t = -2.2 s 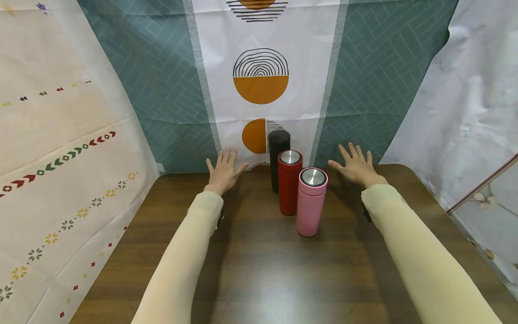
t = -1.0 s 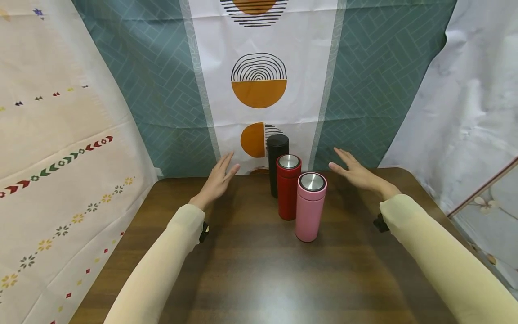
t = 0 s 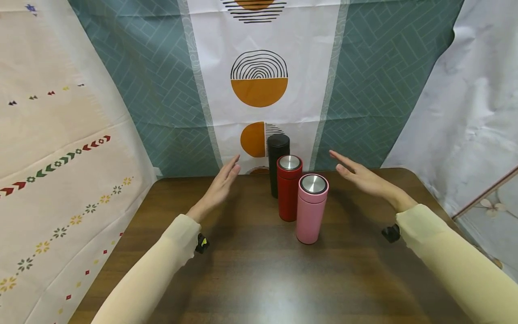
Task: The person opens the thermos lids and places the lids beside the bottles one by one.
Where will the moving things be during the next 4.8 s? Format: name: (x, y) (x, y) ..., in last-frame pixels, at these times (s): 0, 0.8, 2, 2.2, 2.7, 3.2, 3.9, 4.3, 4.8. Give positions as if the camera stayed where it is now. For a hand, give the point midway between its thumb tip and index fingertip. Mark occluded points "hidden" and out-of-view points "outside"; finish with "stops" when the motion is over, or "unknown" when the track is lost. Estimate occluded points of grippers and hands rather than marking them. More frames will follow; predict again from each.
pink thermos bottle: (310, 219) (310, 219) (310, 219) (310, 219) (310, 219) (310, 219) (297, 221) (286, 229) (283, 231)
pink thermos lid with steel top: (313, 187) (313, 187) (313, 187) (313, 187) (313, 187) (314, 187) (297, 187) (288, 196) (283, 199)
left hand: (236, 161) (245, 170) (279, 193) (288, 198) (300, 199) (311, 204) (296, 206) (286, 214) (283, 216)
right hand: (331, 159) (330, 165) (326, 172) (326, 173) (325, 176) (322, 179) (310, 179) (286, 191) (274, 203)

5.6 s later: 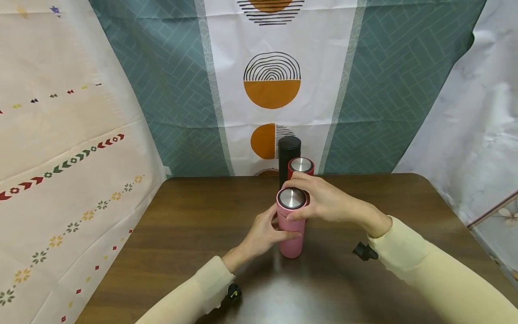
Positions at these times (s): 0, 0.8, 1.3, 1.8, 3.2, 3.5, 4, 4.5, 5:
right hand: (282, 208) (283, 207) (283, 209) (285, 205) (286, 201) stops

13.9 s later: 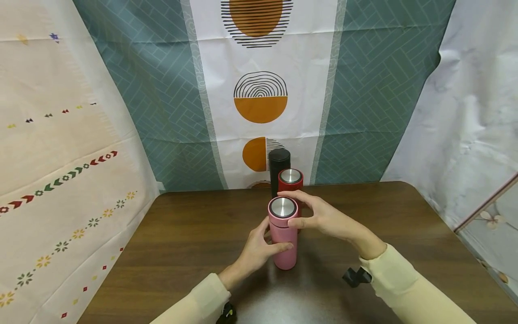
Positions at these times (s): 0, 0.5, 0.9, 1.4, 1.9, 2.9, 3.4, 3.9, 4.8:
pink thermos bottle: (284, 245) (284, 244) (284, 245) (284, 245) (284, 245) (284, 245) (284, 244) (284, 243) (275, 234)
pink thermos lid with steel top: (282, 211) (283, 210) (282, 210) (283, 211) (282, 210) (282, 210) (282, 210) (285, 198) (303, 195)
left hand: (285, 228) (285, 227) (285, 226) (285, 227) (285, 227) (286, 227) (285, 227) (285, 227) (274, 222)
right hand: (279, 209) (280, 210) (279, 207) (278, 210) (278, 211) (278, 211) (277, 209) (277, 202) (294, 197)

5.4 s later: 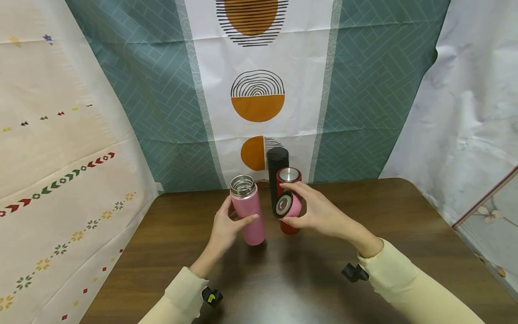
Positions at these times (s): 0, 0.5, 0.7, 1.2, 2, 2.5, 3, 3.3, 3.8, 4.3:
pink thermos bottle: (249, 215) (234, 206) (223, 202) (210, 197) (202, 197) stops
pink thermos lid with steel top: (288, 205) (265, 206) (255, 205) (244, 202) (232, 209) (232, 212) stops
left hand: (248, 204) (231, 197) (222, 191) (205, 187) (197, 187) (197, 190) (197, 191) (197, 192) (190, 190) (204, 188)
right hand: (279, 203) (260, 207) (251, 207) (240, 204) (228, 211) (228, 214) (225, 215) (225, 211) (233, 213) (239, 218)

